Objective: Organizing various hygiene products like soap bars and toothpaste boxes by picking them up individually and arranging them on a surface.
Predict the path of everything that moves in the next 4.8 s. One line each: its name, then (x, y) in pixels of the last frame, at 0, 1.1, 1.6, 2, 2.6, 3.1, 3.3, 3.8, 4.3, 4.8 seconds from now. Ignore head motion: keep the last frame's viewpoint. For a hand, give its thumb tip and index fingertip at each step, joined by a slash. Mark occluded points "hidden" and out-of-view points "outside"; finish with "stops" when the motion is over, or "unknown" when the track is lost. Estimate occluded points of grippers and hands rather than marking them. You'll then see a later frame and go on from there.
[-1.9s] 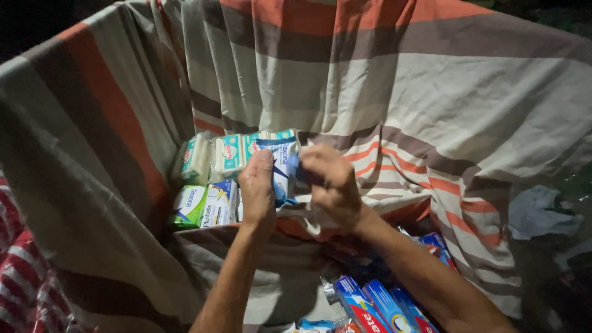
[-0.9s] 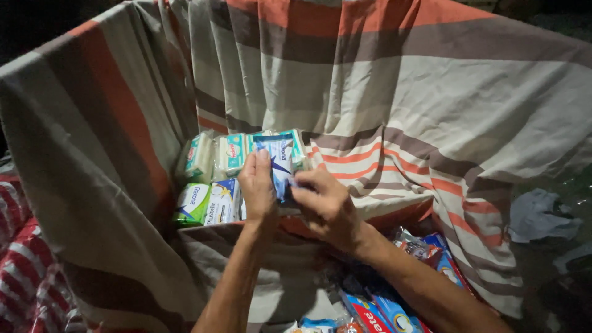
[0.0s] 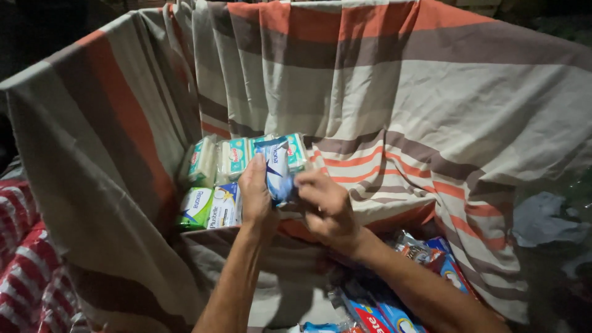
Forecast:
blue Rexona soap packet: (277, 170) (284, 175) (286, 176) (287, 178) (283, 182) (287, 184) (282, 179) (289, 188) (290, 189) (284, 180)
small blue cloth: (287, 188) (295, 201) (302, 200) (300, 148) (299, 152) (294, 151) (291, 187) (281, 159) (288, 157) (288, 199)
left hand: (261, 155)/(276, 159) (274, 153)/(272, 155) (272, 156)/(272, 153) (275, 160)/(281, 157) (276, 151)/(288, 149) (279, 152)/(302, 148) (268, 144)/(301, 151) (305, 174)/(300, 161) (297, 175)/(300, 168) (277, 159)/(302, 156)
right hand: (303, 197)/(299, 203) (301, 210)/(293, 206) (301, 210)/(295, 208) (308, 154)/(306, 156) (300, 164)/(306, 159) (300, 160)/(298, 164) (293, 198)/(284, 200) (291, 169)/(280, 162) (297, 169)/(285, 160) (283, 219)/(278, 214)

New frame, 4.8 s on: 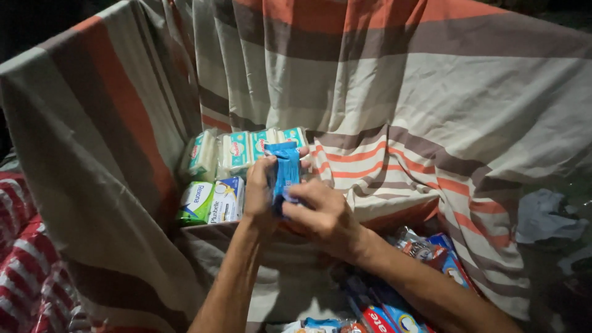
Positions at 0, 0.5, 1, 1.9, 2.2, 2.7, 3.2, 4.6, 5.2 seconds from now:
blue Rexona soap packet: (286, 176) (282, 174) (279, 174) (284, 178) (284, 175) (289, 175) (285, 174) (286, 178) (291, 197)
small blue cloth: (290, 195) (290, 196) (296, 197) (293, 149) (301, 195) (297, 203) (299, 183) (318, 162) (319, 164)
left hand: (279, 154)/(305, 152) (273, 156)/(298, 151) (267, 151)/(283, 147) (270, 154)/(278, 164) (270, 149)/(277, 166) (275, 146)/(284, 163) (264, 145)/(273, 163) (289, 189)/(287, 162) (286, 202)/(280, 206)
right hand: (285, 215)/(280, 210) (286, 212)/(285, 201) (300, 210)/(288, 207) (298, 161)/(296, 157) (305, 207)/(292, 199) (297, 214)/(292, 210) (303, 198)/(300, 198) (315, 174)/(315, 172) (316, 176)/(315, 176)

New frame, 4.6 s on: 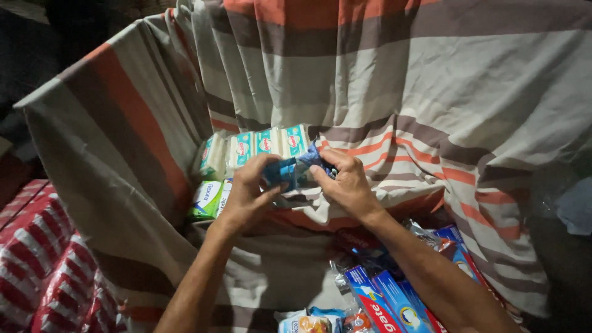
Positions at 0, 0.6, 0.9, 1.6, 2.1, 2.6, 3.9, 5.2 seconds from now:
blue Rexona soap packet: (282, 174) (290, 192) (293, 193) (290, 195) (288, 196) (288, 196) (288, 196) hidden
small blue cloth: (314, 157) (316, 159) (313, 161) (313, 163) (311, 164) (308, 163) (307, 161) (290, 188)
white and orange soap packet: (309, 325) (309, 325) (309, 325) (309, 325) (309, 325) (309, 330) (260, 302) (260, 302)
silver and pale blue Rexona soap packet: hidden hidden hidden hidden hidden hidden (279, 322) (292, 170)
left hand: (286, 185)/(283, 159) (285, 197)/(280, 201) (295, 197)/(283, 218) (299, 219)/(290, 219) (304, 273)/(308, 249) (326, 331)/(320, 317) outside/(282, 311) (275, 142)/(299, 149)
right hand: (311, 169)/(311, 167) (313, 171)/(312, 171) (313, 172)/(313, 174) (310, 172)/(323, 180) (310, 171)/(321, 181) (306, 173)/(316, 181) (311, 169)/(308, 173) (292, 192)/(283, 195)

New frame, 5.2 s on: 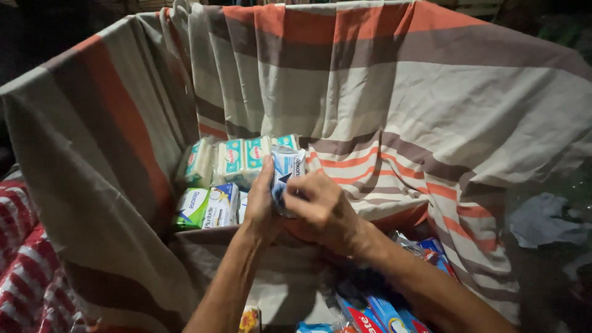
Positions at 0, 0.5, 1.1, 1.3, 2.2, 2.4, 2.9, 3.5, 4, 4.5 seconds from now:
small blue cloth: (288, 197) (294, 194) (311, 149) (296, 156) (289, 185) (283, 201) (299, 189) (297, 178) (306, 173) (296, 183)
silver and pale blue Rexona soap packet: (287, 179) (283, 177) (292, 181) (290, 185) (284, 182) (276, 180) (274, 181) (280, 179) (288, 189) (279, 186)
left hand: (272, 151)/(293, 159) (262, 151)/(291, 155) (273, 157)/(301, 161) (279, 157)/(304, 161) (273, 157)/(290, 161) (257, 150)/(283, 151) (251, 155)/(280, 153) (275, 161)/(283, 163) (281, 162)/(292, 168) (264, 161)/(290, 170)
right hand: (289, 201)/(281, 204) (298, 210)/(301, 214) (318, 161)/(311, 162) (299, 166)/(289, 168) (293, 195)/(297, 203) (285, 211)/(293, 215) (297, 198)/(305, 199) (299, 194)/(301, 193) (307, 189)/(305, 188) (303, 198)/(295, 194)

